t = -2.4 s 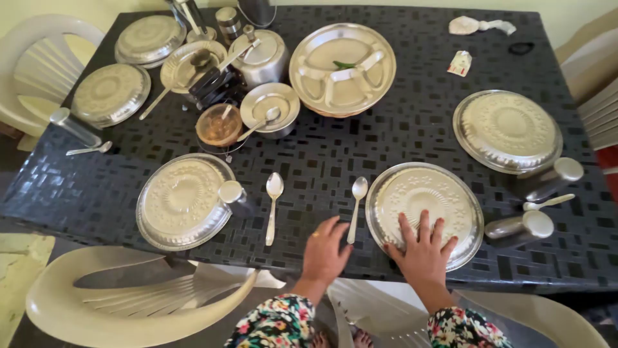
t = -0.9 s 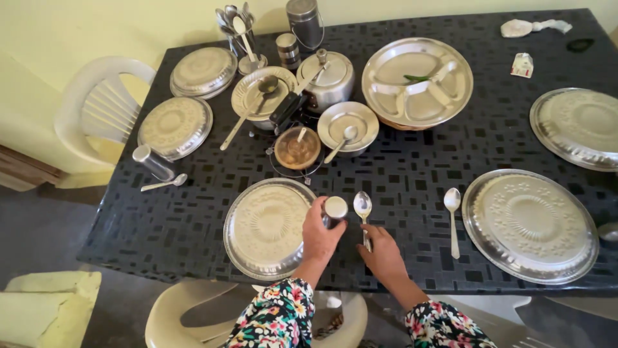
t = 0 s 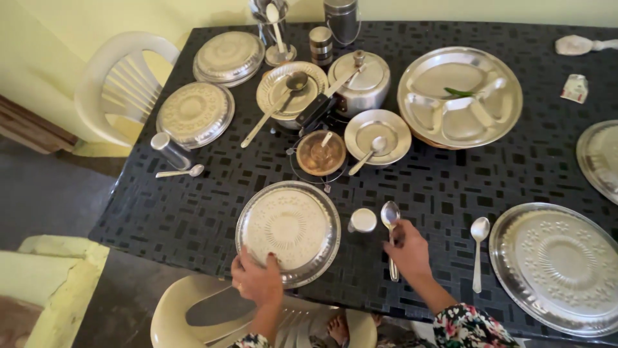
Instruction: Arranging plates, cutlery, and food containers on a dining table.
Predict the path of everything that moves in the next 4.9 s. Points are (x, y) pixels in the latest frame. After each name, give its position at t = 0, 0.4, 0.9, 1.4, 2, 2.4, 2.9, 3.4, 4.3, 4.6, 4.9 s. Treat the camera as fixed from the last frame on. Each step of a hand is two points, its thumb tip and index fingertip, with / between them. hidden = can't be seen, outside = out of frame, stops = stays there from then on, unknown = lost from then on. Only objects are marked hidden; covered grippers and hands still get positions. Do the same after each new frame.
upside-down embossed steel plate: (288, 233) (284, 232) (284, 233) (276, 236) stops
upside-down steel tumbler: (361, 221) (352, 218) (348, 212) (348, 212) (348, 212) (350, 215) (340, 220) stops
large steel spoon: (391, 237) (370, 234) (370, 234) (370, 234) (370, 234) (370, 234) (370, 234) (376, 243) (351, 246) (350, 250) (345, 257)
left hand: (274, 253)/(246, 243) (242, 264)/(232, 255) (239, 262)/(228, 256) (233, 267)/(222, 258) (286, 259)/(263, 235) (293, 262)/(267, 234) stops
right hand: (384, 242)/(395, 223) (340, 234)/(350, 210) (354, 237)/(369, 221) (321, 247)/(324, 255) (340, 253)/(356, 244) (334, 226)/(354, 203) (327, 236)/(345, 206) (385, 241)/(390, 236) (360, 246)/(360, 242) (357, 248)/(360, 247) (359, 236)/(365, 222)

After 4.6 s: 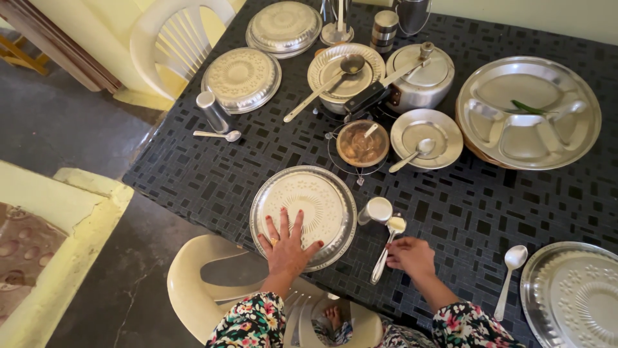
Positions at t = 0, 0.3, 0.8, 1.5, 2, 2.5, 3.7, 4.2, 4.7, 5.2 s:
left hand: (321, 245)/(300, 212) (321, 245)/(300, 212) (321, 242)/(301, 211) (317, 224)/(293, 204) (343, 233)/(325, 204) (378, 264)/(374, 255) (384, 235)/(377, 230) (363, 228)/(348, 203) (287, 236)/(270, 212) (249, 214)/(246, 199)
right hand: (388, 246)/(390, 245) (394, 234)/(403, 221) (368, 221)/(384, 196) (393, 232)/(402, 230) (381, 245)/(387, 251) (391, 240)/(397, 248) (403, 231)/(407, 233) (375, 228)/(394, 190) (339, 241)/(339, 229) (337, 231)/(359, 232)

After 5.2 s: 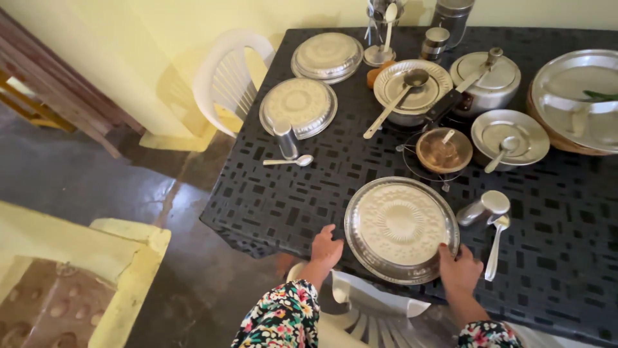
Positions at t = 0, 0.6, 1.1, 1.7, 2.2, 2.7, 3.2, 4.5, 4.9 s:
upside-down embossed steel plate: (401, 230) (397, 234) (392, 236) (392, 235) (384, 230) stops
left hand: (340, 240)/(331, 225) (344, 231)/(335, 222) (335, 229)/(337, 225) (385, 270)/(372, 215) (384, 268)/(372, 214) (325, 226)/(324, 194) (271, 204)/(279, 180) (242, 133)/(252, 118) (246, 114)/(256, 118)
right hand: (441, 246)/(461, 245) (452, 253)/(452, 253) (447, 257)/(449, 261) (401, 257)/(439, 231) (400, 254)/(438, 227) (349, 224)/(376, 202) (283, 210)/(287, 191) (242, 137)/(255, 115) (252, 133)/(258, 120)

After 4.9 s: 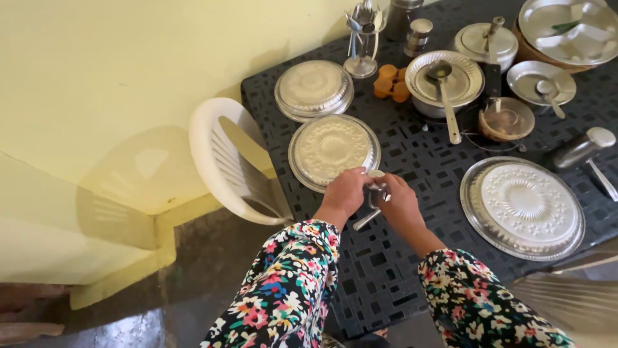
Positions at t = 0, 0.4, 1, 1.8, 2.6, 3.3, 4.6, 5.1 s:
upside-down steel tumbler: (377, 188) (370, 180) (364, 186) (338, 195) (362, 223) (353, 207) (367, 188) (372, 191)
steel spoon: (369, 217) (369, 217) (369, 217) (369, 217) (387, 225) (375, 201) (369, 230) (388, 242)
left hand: (358, 184)/(372, 181) (353, 177)/(362, 176) (323, 180)/(344, 156) (308, 178)/(330, 163) (306, 189)/(334, 162) (313, 186)/(337, 157) (358, 200)/(377, 181) (363, 203)/(381, 179)
right hand: (378, 199)/(378, 181) (361, 197)/(371, 172) (336, 184)/(364, 181) (312, 201)/(341, 198) (363, 236)/(379, 234) (335, 215)/(365, 208) (354, 241)/(359, 251) (360, 250)/(362, 259)

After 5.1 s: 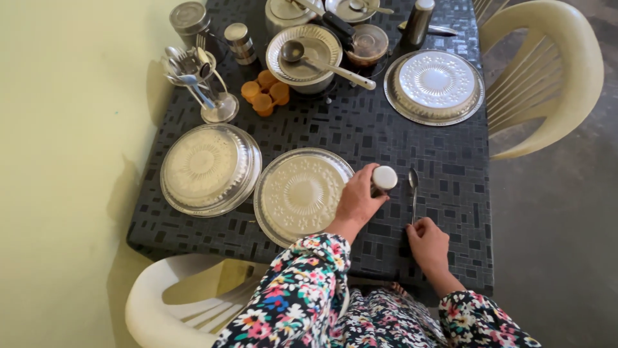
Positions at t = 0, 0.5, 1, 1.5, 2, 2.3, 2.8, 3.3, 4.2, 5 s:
upside-down steel tumbler: (382, 181) (385, 178) (383, 177) (388, 180) (392, 180) (395, 177) (397, 174) (399, 170) (395, 172) (393, 164)
steel spoon: (413, 197) (412, 199) (400, 204) (404, 205) (401, 204) (403, 209) (404, 213) (404, 221) (404, 237) (402, 226)
left hand: (388, 196)/(377, 166) (398, 194)/(378, 154) (392, 192)/(384, 159) (399, 191)/(385, 169) (398, 192)/(383, 173) (398, 192)/(382, 172) (395, 189)/(380, 170) (396, 188)/(381, 169) (341, 218)/(318, 183) (342, 217)/(317, 187)
right hand: (409, 225)/(415, 229) (403, 228)/(414, 227) (399, 228)/(408, 216) (406, 217)/(415, 200) (401, 212)/(407, 215) (400, 215)/(410, 220) (399, 213)/(410, 220) (399, 218)/(407, 224) (374, 196)/(389, 170) (398, 209)/(408, 207)

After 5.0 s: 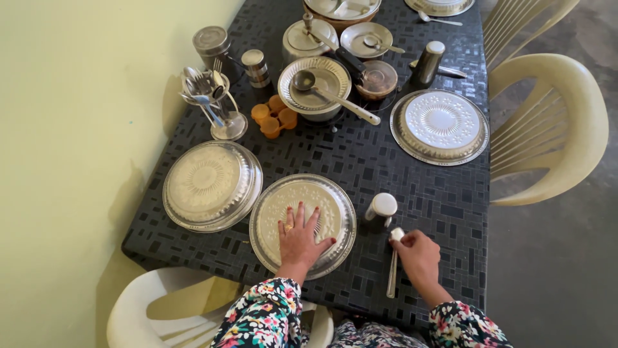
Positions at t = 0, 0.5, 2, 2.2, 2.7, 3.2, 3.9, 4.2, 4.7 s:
upside-down embossed steel plate: (302, 225) (302, 225) (302, 225) (302, 225) (302, 225) (285, 234) (289, 242) (287, 247) (279, 242)
left hand: (336, 240)/(317, 206) (337, 239)/(317, 206) (310, 213)/(309, 209) (294, 225)/(285, 208) (298, 234)/(274, 202) (260, 222)/(239, 219) (259, 228)/(238, 234) (260, 236)/(234, 242) (218, 225)/(202, 231)
right hand: (393, 240)/(404, 240) (391, 238)/(402, 232) (371, 259)/(378, 251) (336, 270)/(332, 254) (302, 263)/(301, 229) (303, 241)/(304, 214) (301, 240)/(306, 205) (298, 238)/(303, 206) (270, 229)/(268, 201)

